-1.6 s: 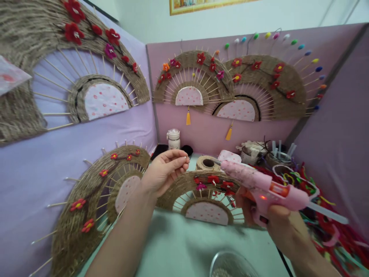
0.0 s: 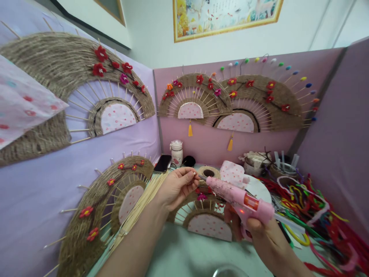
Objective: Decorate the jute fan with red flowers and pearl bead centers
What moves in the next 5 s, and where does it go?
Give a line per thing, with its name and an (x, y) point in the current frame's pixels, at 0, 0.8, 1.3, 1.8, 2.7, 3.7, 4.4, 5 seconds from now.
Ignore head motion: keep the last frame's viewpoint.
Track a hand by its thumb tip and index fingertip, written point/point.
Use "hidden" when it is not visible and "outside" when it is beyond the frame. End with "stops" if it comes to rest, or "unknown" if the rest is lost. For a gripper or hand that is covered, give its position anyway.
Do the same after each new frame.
pink hot glue gun: (242, 204) (241, 203) (241, 203) (241, 203) (241, 205) (280, 194) stops
right hand: (251, 217)/(230, 224) (251, 218)/(230, 224) (251, 220)/(230, 224) (250, 221)/(229, 224) (251, 221)/(231, 226) (291, 209)/(252, 207) (298, 216)/(258, 217) (294, 215)/(256, 216)

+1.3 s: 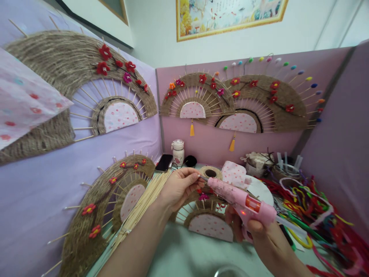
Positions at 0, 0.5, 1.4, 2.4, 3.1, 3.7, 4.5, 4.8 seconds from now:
pink hot glue gun: (244, 204) (244, 204) (244, 206) (284, 195) (284, 196) (282, 195) stops
right hand: (254, 221)/(232, 224) (253, 222)/(232, 224) (255, 222)/(233, 227) (297, 211)/(255, 208) (304, 218)/(261, 218) (300, 217)/(259, 217) (287, 211)/(262, 222) (286, 208)/(254, 212)

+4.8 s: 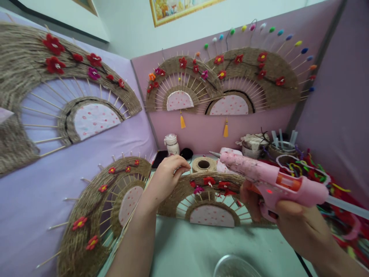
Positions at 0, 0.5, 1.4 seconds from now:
right hand: (278, 196)/(247, 201) (279, 201)/(252, 204) (283, 201)/(252, 210)

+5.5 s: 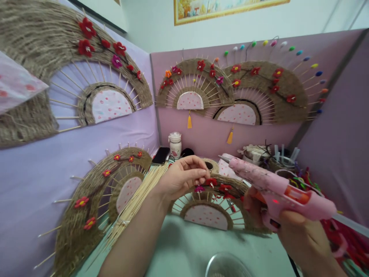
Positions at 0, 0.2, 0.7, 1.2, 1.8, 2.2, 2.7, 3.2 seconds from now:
pink hot glue gun: (277, 192) (267, 192) (258, 193) (253, 193) stops
small white pearl bead: (209, 172) (206, 168) (201, 162) (200, 165) stops
left hand: (209, 173)/(205, 170) (207, 167)/(203, 165) (202, 164)/(199, 162) (203, 163)/(200, 164) stops
right hand: (277, 209)/(249, 209) (266, 208)/(242, 208) (265, 206)/(242, 215) (259, 208)/(244, 221) (261, 210)/(245, 226) (263, 215)/(239, 217) (260, 212)/(239, 215) (260, 215)/(238, 215)

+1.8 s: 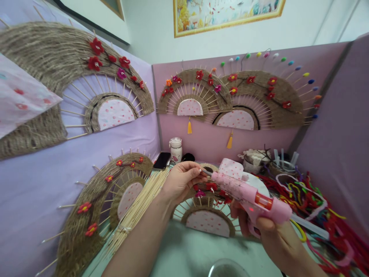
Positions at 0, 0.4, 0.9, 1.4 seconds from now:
right hand: (259, 214)/(246, 231) (261, 219)/(240, 221) stops

